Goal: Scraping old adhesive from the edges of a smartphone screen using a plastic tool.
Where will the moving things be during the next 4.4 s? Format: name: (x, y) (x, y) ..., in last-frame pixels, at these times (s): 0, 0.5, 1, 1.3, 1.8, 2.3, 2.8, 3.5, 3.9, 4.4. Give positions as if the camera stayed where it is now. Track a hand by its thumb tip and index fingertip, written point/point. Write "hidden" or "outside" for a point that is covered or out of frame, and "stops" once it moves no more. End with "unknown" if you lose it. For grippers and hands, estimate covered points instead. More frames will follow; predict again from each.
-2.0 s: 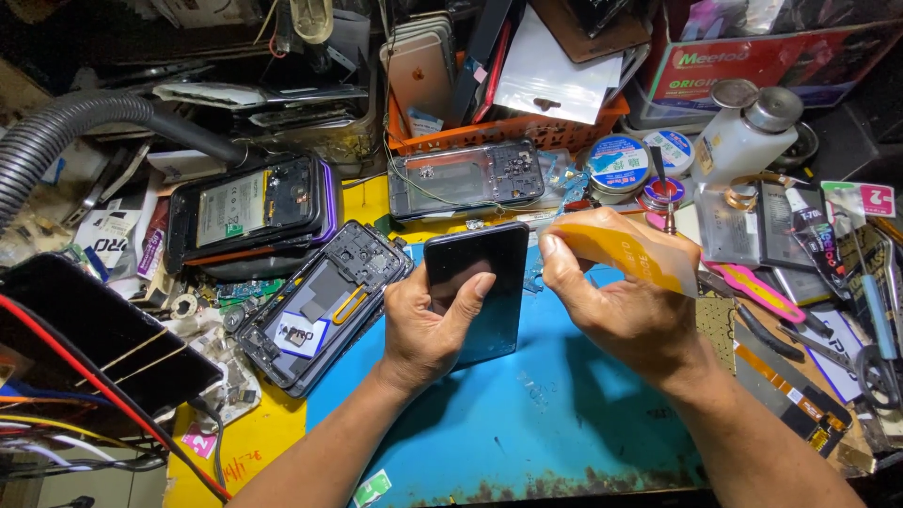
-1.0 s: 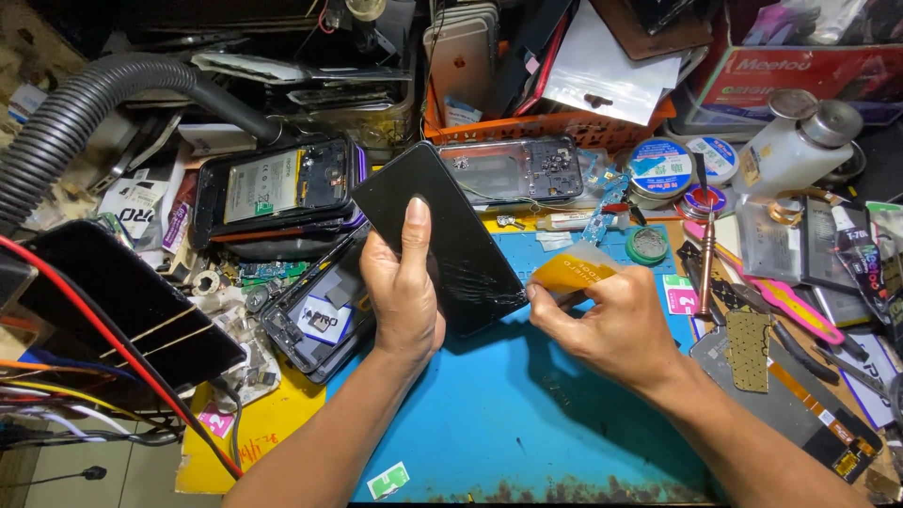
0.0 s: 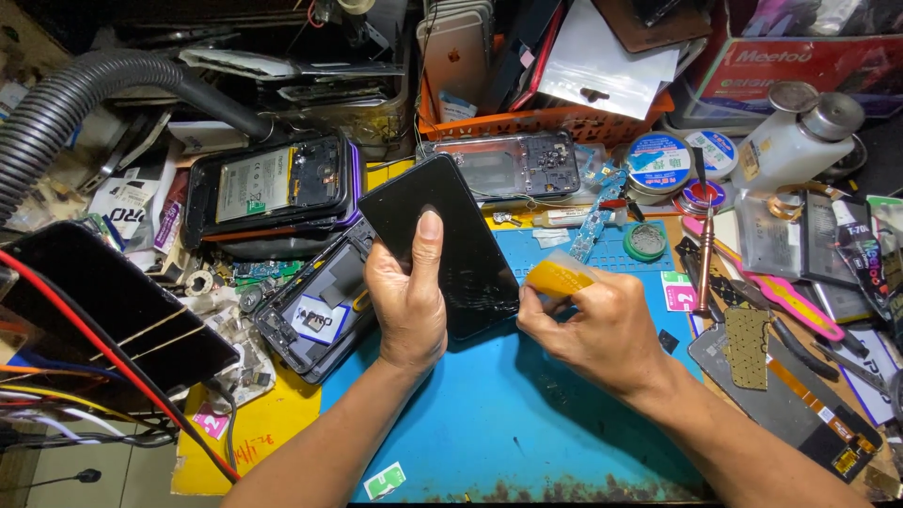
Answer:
black smartphone with cracked screen: (446, 251) (456, 259) (474, 270) (481, 274) (504, 280) (518, 288) (517, 285) (498, 278) stops
thin yellow plastic scraper card: (557, 278) (566, 274) (574, 269) (582, 266) (627, 259) (670, 259) (674, 270) (608, 276) (582, 285) (562, 298)
left hand: (432, 217)/(433, 204) (447, 229)/(455, 229) (467, 246)/(472, 248) (481, 248)/(484, 246) (512, 275)/(508, 266) (529, 301)/(520, 272) (528, 296)/(518, 266) (503, 262)/(498, 252) stops
right hand: (522, 290)/(531, 295) (522, 280)/(533, 284) (531, 274)/(542, 280) (539, 268)/(547, 274) (564, 259)/(575, 260) (595, 252)/(594, 251) (591, 243)/(593, 249) (553, 264)/(552, 284) (545, 289)/(561, 308) (543, 320)/(566, 326)

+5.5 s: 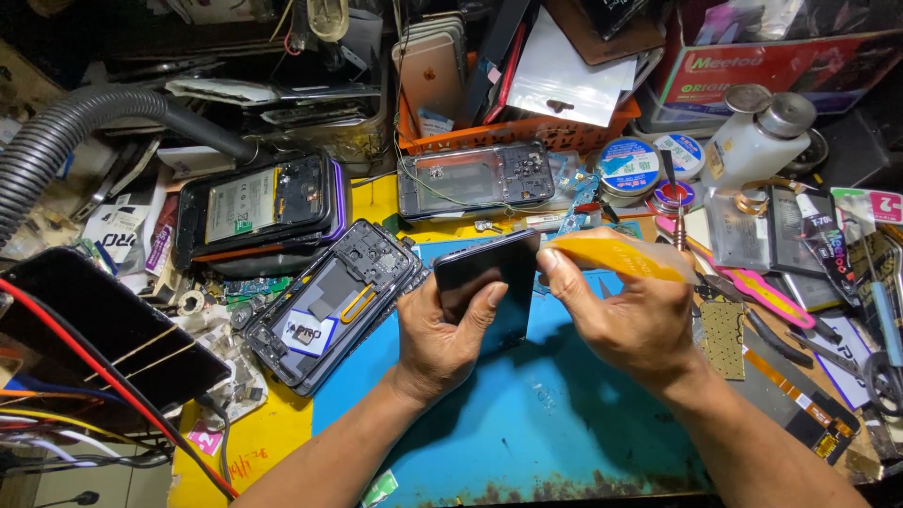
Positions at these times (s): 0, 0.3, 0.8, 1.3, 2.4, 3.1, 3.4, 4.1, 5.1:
thin yellow plastic scraper card: (621, 257) (624, 263) (604, 271) (564, 290) (589, 273) (629, 267) (606, 275) (565, 300) (601, 267)
left hand: (503, 287)/(495, 278) (502, 287)/(496, 277) (489, 271)/(483, 263) (475, 266)/(471, 254) (496, 282)/(488, 271) (502, 287)/(499, 275) (494, 276)/(487, 266) (481, 265)/(476, 254) (502, 288)/(495, 277)
right hand: (539, 254)/(552, 244) (544, 256)/(556, 242) (527, 257)/(530, 261) (521, 297)/(533, 308) (536, 289)/(535, 298) (544, 255)/(553, 253) (531, 261)/(534, 263) (530, 309)/(531, 321) (542, 279)/(549, 289)

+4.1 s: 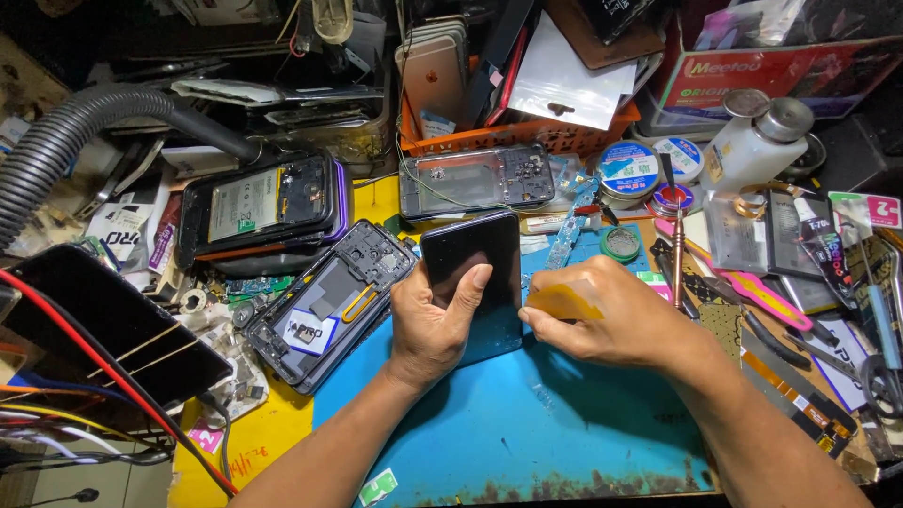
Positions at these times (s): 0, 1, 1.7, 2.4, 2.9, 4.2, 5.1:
black smartphone with cracked screen: (476, 286) (491, 293) (497, 297) (470, 285) (460, 283) (452, 265) (432, 246)
thin yellow plastic scraper card: (564, 301) (600, 268) (645, 255) (576, 276) (557, 290) (559, 265) (553, 269)
left hand: (482, 265)/(476, 254) (502, 288)/(496, 277) (503, 290)/(501, 286) (477, 261)/(475, 249) (460, 245)/(467, 246) (475, 247)/(483, 238) (448, 239)/(456, 222)
right hand: (530, 309)/(530, 322) (542, 279)/(549, 289) (545, 259)/(560, 254) (521, 272)/(522, 288) (514, 301)/(519, 316) (518, 285)/(526, 272) (513, 282)/(512, 278)

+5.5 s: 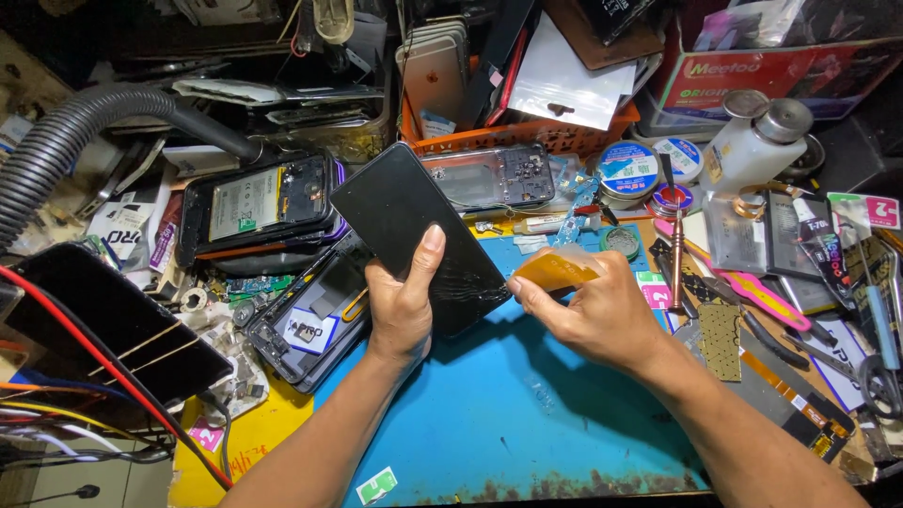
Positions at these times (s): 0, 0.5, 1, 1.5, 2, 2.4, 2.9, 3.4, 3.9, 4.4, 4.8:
black smartphone with cracked screen: (423, 241) (416, 241) (438, 251) (443, 253) (429, 244) (446, 250) (489, 316) (478, 324) (478, 325) (472, 317) (471, 315)
thin yellow plastic scraper card: (555, 270) (561, 263) (553, 274) (556, 272) (558, 264) (585, 249) (552, 248) (541, 254) (560, 265) (583, 247) (589, 245)
left hand: (439, 228)/(436, 209) (433, 228)/(428, 207) (459, 242)/(457, 219) (461, 241)/(469, 227) (439, 231)/(448, 216) (449, 236)/(461, 216) (514, 294)/(497, 243) (515, 301)/(493, 302) (516, 299)/(494, 301) (507, 291)/(484, 289) (502, 285)/(482, 285)
right hand: (515, 282)/(514, 278) (515, 278)/(513, 269) (516, 273)/(513, 282) (517, 274)/(517, 282) (515, 278)/(515, 276) (514, 277)/(513, 264) (535, 304)/(515, 284) (552, 295)/(553, 285) (556, 285)/(552, 290) (548, 274)/(562, 274) (538, 271)/(557, 268)

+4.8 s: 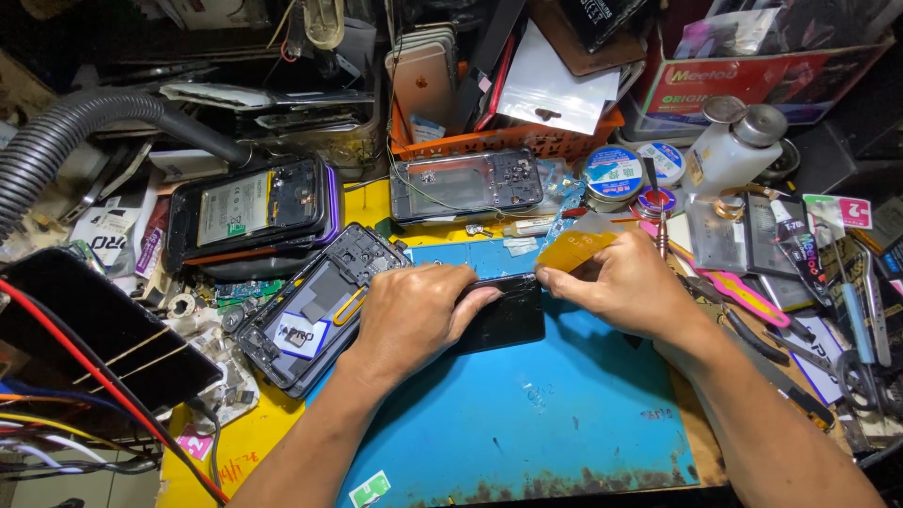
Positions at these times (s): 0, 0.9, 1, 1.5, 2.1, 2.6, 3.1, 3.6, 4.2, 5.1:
black smartphone with cracked screen: (463, 317) (462, 316) (462, 316) (463, 315) (462, 315) (461, 313) (479, 280) (500, 284) (501, 279) (497, 276)
thin yellow plastic scraper card: (577, 247) (573, 249) (576, 248) (568, 263) (564, 278) (556, 290) (601, 202) (619, 203) (654, 246) (617, 268)
left hand: (493, 287)/(474, 287) (491, 287)/(470, 284) (491, 286)/(470, 284) (490, 286)/(470, 284) (489, 288)/(470, 283) (488, 283)/(469, 282) (460, 250)/(465, 266) (498, 281)/(487, 270) (495, 279)/(486, 276) (489, 269)/(481, 269)
right hand: (528, 273)/(547, 270) (537, 292)/(559, 284) (536, 285)/(562, 285) (537, 300)/(566, 299) (541, 312)/(576, 318) (542, 323)/(571, 328) (561, 261)/(558, 249) (593, 248)/(582, 227) (572, 256)/(588, 236) (548, 274)/(550, 270)

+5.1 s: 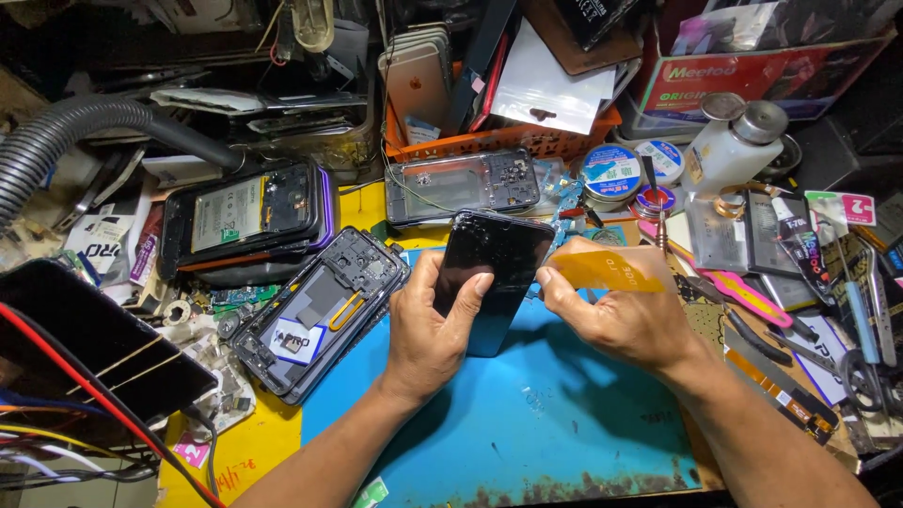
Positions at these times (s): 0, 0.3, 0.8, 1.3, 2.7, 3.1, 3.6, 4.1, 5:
thin yellow plastic scraper card: (611, 271) (630, 264) (594, 279) (581, 283) (565, 299) (590, 284) (646, 270) (574, 290) (678, 238)
left hand: (481, 274)/(473, 273) (485, 278)/(475, 275) (480, 272)/(472, 272) (480, 274)/(472, 273) (481, 280)/(472, 277) (488, 284)/(476, 279) (486, 287)/(473, 281) (473, 273)/(465, 270) (496, 296)/(479, 284)
right hand: (542, 278)/(544, 274) (556, 259)/(560, 268) (535, 268)/(534, 295) (531, 282)/(535, 306) (521, 311)/(528, 329) (542, 297)/(548, 317) (563, 256)/(565, 254) (523, 291)/(526, 312) (594, 248)/(595, 289)

